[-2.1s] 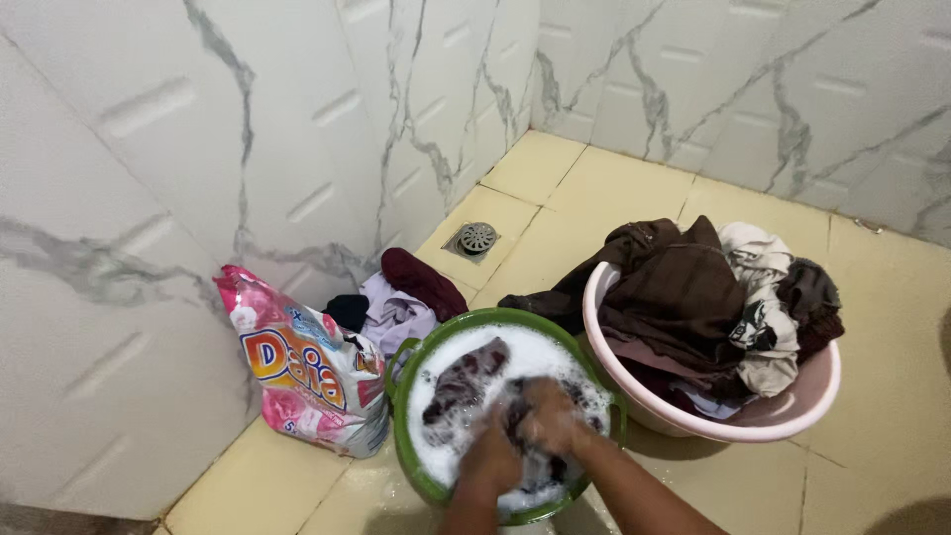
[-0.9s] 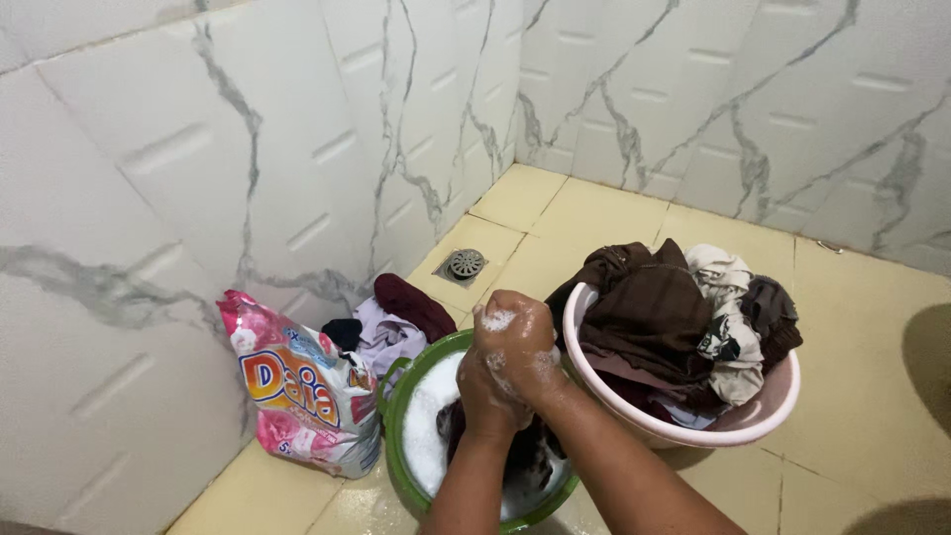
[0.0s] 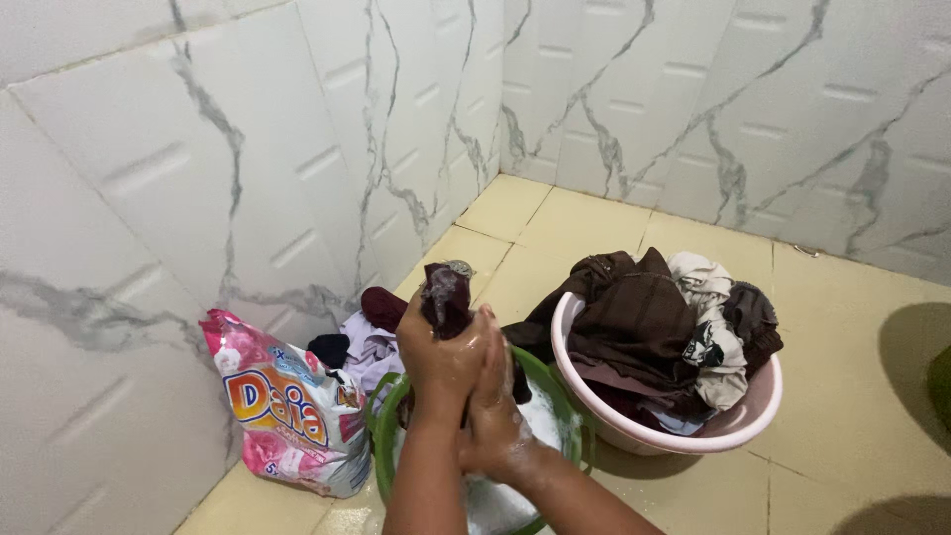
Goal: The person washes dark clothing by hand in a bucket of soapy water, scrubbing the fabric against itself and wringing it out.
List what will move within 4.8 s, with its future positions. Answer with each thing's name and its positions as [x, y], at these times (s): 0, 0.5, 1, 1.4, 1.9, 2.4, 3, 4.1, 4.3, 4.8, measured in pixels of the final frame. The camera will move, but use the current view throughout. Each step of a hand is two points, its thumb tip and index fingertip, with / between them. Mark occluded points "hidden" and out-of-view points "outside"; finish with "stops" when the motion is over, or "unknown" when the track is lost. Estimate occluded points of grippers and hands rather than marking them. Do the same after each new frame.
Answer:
wet maroon garment: [458, 349] [491, 352] [488, 374] [496, 376] [519, 358] [546, 285] [497, 316] [496, 259] [502, 266] [511, 270]
left hand: [482, 308]/[463, 301] [515, 314]/[502, 311] [503, 317]/[491, 307] [508, 318]/[495, 308] [544, 339]/[491, 277] [543, 340]/[486, 291] [501, 335]/[501, 326] [515, 314]/[496, 283] [519, 322]/[500, 293] [528, 341]/[483, 278]
right hand: [426, 408]/[483, 320] [466, 358]/[495, 339] [455, 366]/[469, 355] [457, 374]/[470, 354] [521, 322]/[504, 329] [501, 300]/[504, 314] [470, 328]/[481, 302] [471, 344]/[492, 310] [471, 360]/[485, 330] [474, 344]/[489, 338]

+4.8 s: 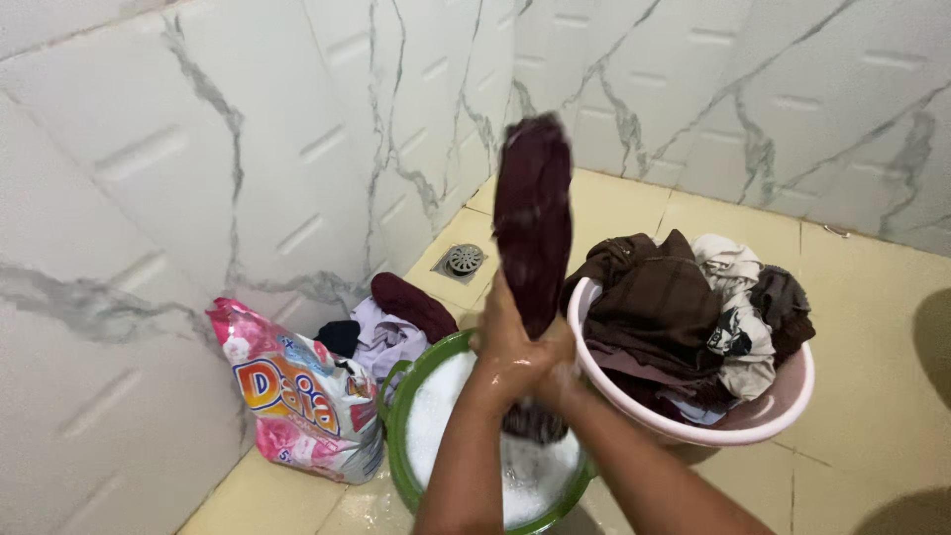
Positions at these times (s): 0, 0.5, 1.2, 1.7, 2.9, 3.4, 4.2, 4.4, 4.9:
wet maroon garment: [532, 260] [549, 270] [521, 289] [490, 284] [406, 321] stops
maroon garment with label: [642, 391] [642, 391] [642, 391] [642, 391] [642, 391] [642, 391] [666, 374] [698, 335] [711, 281]
left hand: [553, 337]/[505, 269] [551, 339]/[493, 268] [513, 337]/[510, 345] [532, 329]/[508, 311] [496, 340]/[483, 315] [583, 350]/[584, 320] [634, 380]/[631, 346] [632, 371]/[627, 337] [575, 297]/[557, 274]
right hand: [494, 339]/[509, 332] [507, 293]/[512, 311] [485, 323]/[501, 295] [559, 329]/[510, 345] [512, 345]/[507, 333] [623, 347]/[618, 343] [648, 401]/[647, 399] [678, 337]/[676, 336] [634, 290]/[639, 265]

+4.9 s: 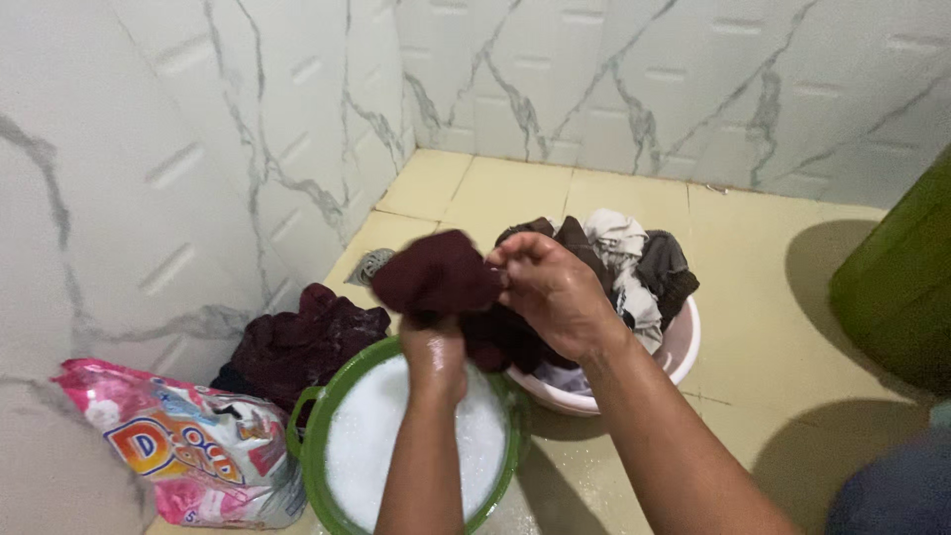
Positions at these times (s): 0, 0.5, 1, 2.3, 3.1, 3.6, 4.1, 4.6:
maroon garment with label: [453, 294] [304, 345] [382, 438] [330, 480] [387, 413] [407, 432] [374, 490] hidden
left hand: [457, 297]/[438, 275] [318, 311]/[295, 274] [439, 477]/[398, 407] [386, 374]/[375, 368] [412, 493]/[413, 463] [419, 488]/[422, 490] [354, 434]/[356, 431] [166, 230]/[155, 221]
right hand: [506, 283]/[509, 256] [463, 327]/[444, 319] [433, 462]/[418, 397] [399, 366]/[407, 345] [466, 468]/[430, 438] [459, 460]/[453, 444] [454, 389]/[450, 378] [397, 206]/[397, 162]

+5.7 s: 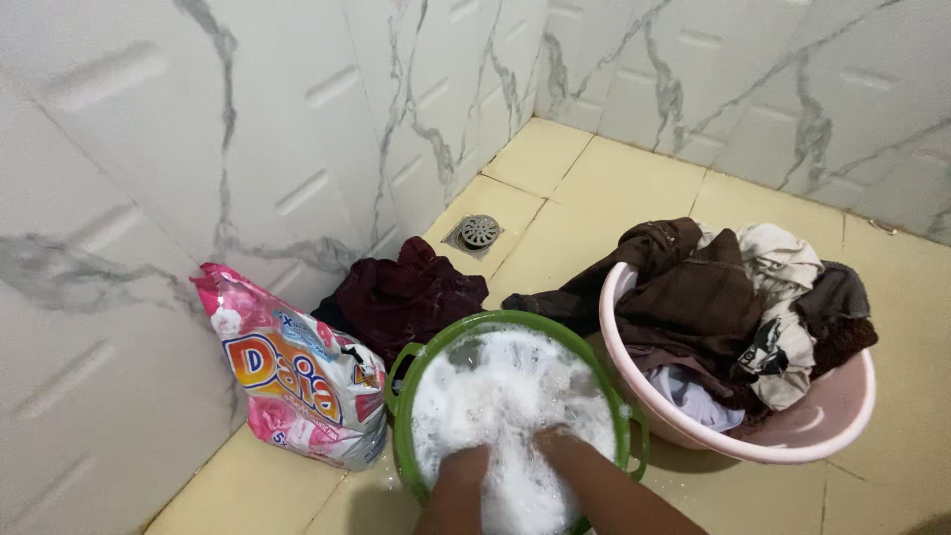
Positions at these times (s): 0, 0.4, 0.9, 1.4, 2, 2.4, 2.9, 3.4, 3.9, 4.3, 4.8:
maroon garment with label: [505, 394] [502, 400] [541, 381] [499, 455] [504, 451] [528, 416] [501, 402] [528, 409] [529, 401] [553, 410] [484, 456]
left hand: [484, 457]/[486, 435] [458, 358]/[448, 358] [542, 146]/[543, 90] [493, 411]/[499, 391] [637, 417]/[602, 446] [504, 310]/[488, 328] [513, 452]/[490, 442] [529, 361]/[520, 344] [463, 345]/[467, 302] [508, 343]/[521, 336] [572, 372]/[559, 386]
right hand: [532, 444]/[525, 430] [531, 332]/[531, 328] [599, 150]/[616, 95] [531, 377]/[513, 385] [578, 357]/[540, 385] [572, 358]/[532, 369] [569, 407]/[556, 411] [534, 410]/[529, 373] [570, 354]/[573, 324] [602, 319]/[582, 319] [551, 345]/[518, 366]

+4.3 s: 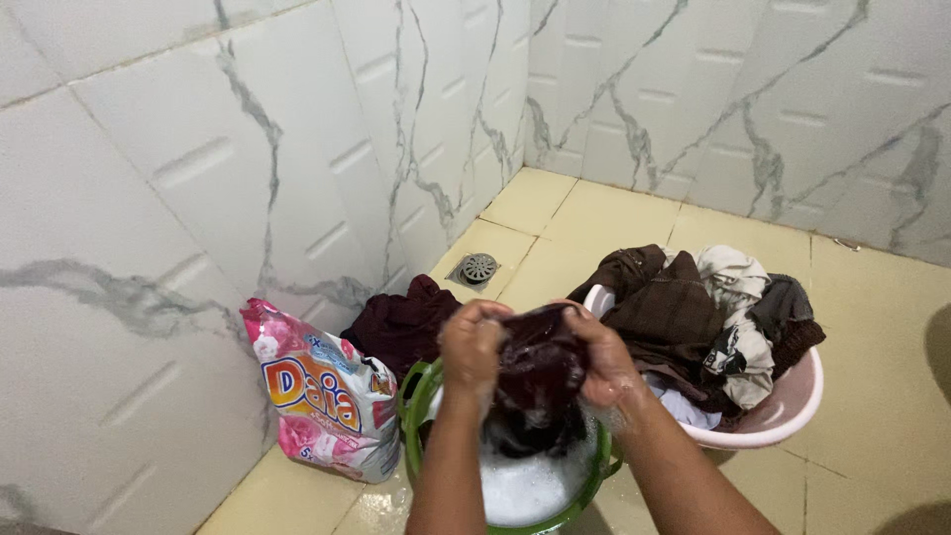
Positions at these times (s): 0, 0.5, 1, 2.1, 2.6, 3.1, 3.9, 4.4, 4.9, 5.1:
maroon garment with label: [535, 379] [486, 421] [538, 410] [506, 414] [537, 435] [506, 397] [500, 407] [490, 410] [526, 397] [495, 391]
left hand: [498, 330]/[507, 324] [548, 350]/[540, 363] [532, 341]/[520, 321] [604, 349]/[604, 355] [566, 389]/[551, 346] [462, 315]/[465, 319] [596, 336]/[586, 363] [581, 329]/[571, 355] [537, 344]/[516, 318] [470, 319]/[461, 313]
right hand: [568, 310]/[554, 311] [534, 335]/[510, 354] [573, 303]/[545, 339] [549, 324]/[544, 345] [567, 303]/[564, 337] [537, 381]/[527, 388] [553, 313]/[527, 328] [546, 321]/[525, 326] [535, 331]/[533, 325] [527, 388]/[525, 378]

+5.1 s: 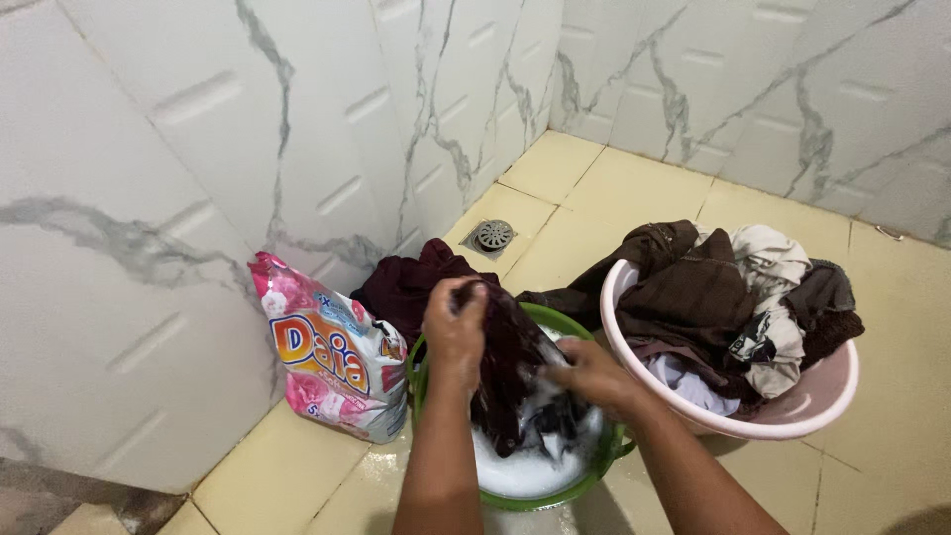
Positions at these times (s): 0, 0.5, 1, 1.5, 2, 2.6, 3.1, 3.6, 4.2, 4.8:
maroon garment with label: [508, 369] [487, 389] [514, 400] [511, 396] [510, 353] [554, 376] [540, 389] [555, 382] [520, 363] [524, 382]
left hand: [487, 292]/[478, 285] [589, 317]/[576, 337] [568, 307]/[559, 344] [571, 307]/[564, 338] [454, 253]/[480, 285] [579, 328]/[563, 304] [565, 318]/[556, 340] [551, 285]/[546, 327] [482, 277]/[478, 312] [517, 264]/[511, 300]
right hand: [541, 369]/[540, 357] [547, 334]/[533, 345] [548, 339]/[538, 346] [536, 347]/[531, 353] [524, 376]/[540, 350] [599, 307]/[588, 301] [579, 319]/[556, 334] [575, 306]/[557, 324] [608, 309]/[609, 319] [565, 351]/[565, 338]

